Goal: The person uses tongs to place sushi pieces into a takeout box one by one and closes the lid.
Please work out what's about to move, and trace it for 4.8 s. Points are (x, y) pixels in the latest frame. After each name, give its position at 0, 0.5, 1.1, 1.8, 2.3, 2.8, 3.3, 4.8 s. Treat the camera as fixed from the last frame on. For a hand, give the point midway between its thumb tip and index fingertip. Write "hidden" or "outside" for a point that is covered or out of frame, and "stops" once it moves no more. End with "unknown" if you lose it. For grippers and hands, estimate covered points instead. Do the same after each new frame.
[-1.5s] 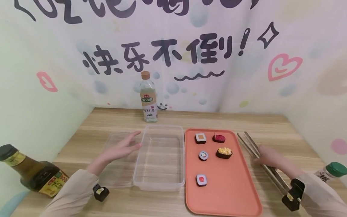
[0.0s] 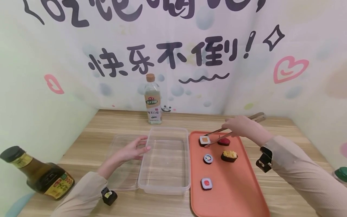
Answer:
metal tongs: (234, 128) (231, 126) (235, 120) (213, 115) (186, 128) (189, 128) (242, 123) (236, 116)
square sushi with orange center: (204, 141) (204, 141) (202, 131) (177, 123) (160, 141) stops
red-topped oval sushi: (224, 142) (224, 142) (224, 142) (224, 142) (224, 142) (224, 142) (224, 142) (198, 123)
right hand: (228, 135) (225, 132) (224, 125) (203, 119) (181, 133) (182, 131) (229, 127) (222, 120)

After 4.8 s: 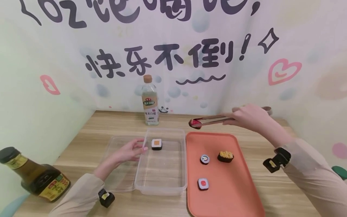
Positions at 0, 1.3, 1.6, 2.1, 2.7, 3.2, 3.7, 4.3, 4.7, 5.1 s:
metal tongs: (232, 116) (199, 123) (219, 120) (240, 142) (240, 145) (236, 129) (200, 127) (181, 141) (206, 130) (255, 136)
red-topped oval sushi: (195, 124) (174, 144) stops
round smiley-face sushi: (204, 159) (204, 159) (204, 159) (204, 159) (206, 157) (196, 136) (165, 141) (154, 158) stops
right hand: (219, 121) (193, 129) (210, 124) (232, 145) (233, 147) (228, 130) (194, 129) (175, 143) (201, 134) (244, 139)

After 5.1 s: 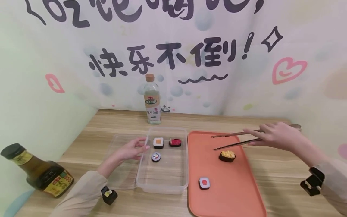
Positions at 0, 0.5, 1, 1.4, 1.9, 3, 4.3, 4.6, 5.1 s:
metal tongs: (257, 136) (268, 146) (256, 134) (227, 120) (195, 136) (239, 149) (239, 143) (235, 150) (228, 150)
yellow-topped oval sushi: (227, 156) (228, 156) (218, 141) (189, 128) (173, 154) stops
right hand: (246, 138) (259, 147) (254, 135) (219, 123) (194, 142) (234, 149) (233, 145) (229, 151) (223, 151)

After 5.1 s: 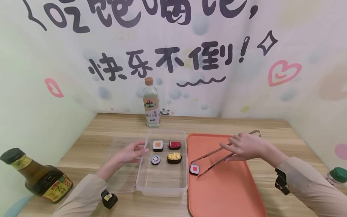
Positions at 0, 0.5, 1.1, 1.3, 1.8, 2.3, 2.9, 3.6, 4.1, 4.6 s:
metal tongs: (227, 151) (227, 149) (208, 137) (192, 146) (179, 157) (203, 140) (253, 132) (269, 162) (270, 166) (262, 165)
square sushi with red center: (195, 169) (195, 163) (171, 152) (160, 163) (152, 179) stops
right hand: (222, 153) (225, 150) (207, 141) (192, 150) (182, 163) (206, 145) (246, 136) (264, 164) (265, 168) unknown

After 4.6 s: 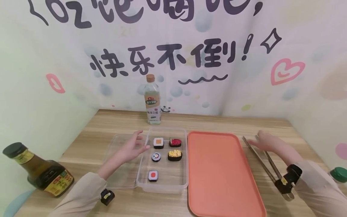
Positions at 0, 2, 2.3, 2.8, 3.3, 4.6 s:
clear plastic lid: (123, 161) (118, 152) (128, 137) (156, 123) (169, 132) (165, 156)
left hand: (145, 138) (105, 137) (111, 125) (136, 123) (148, 125) (148, 143)

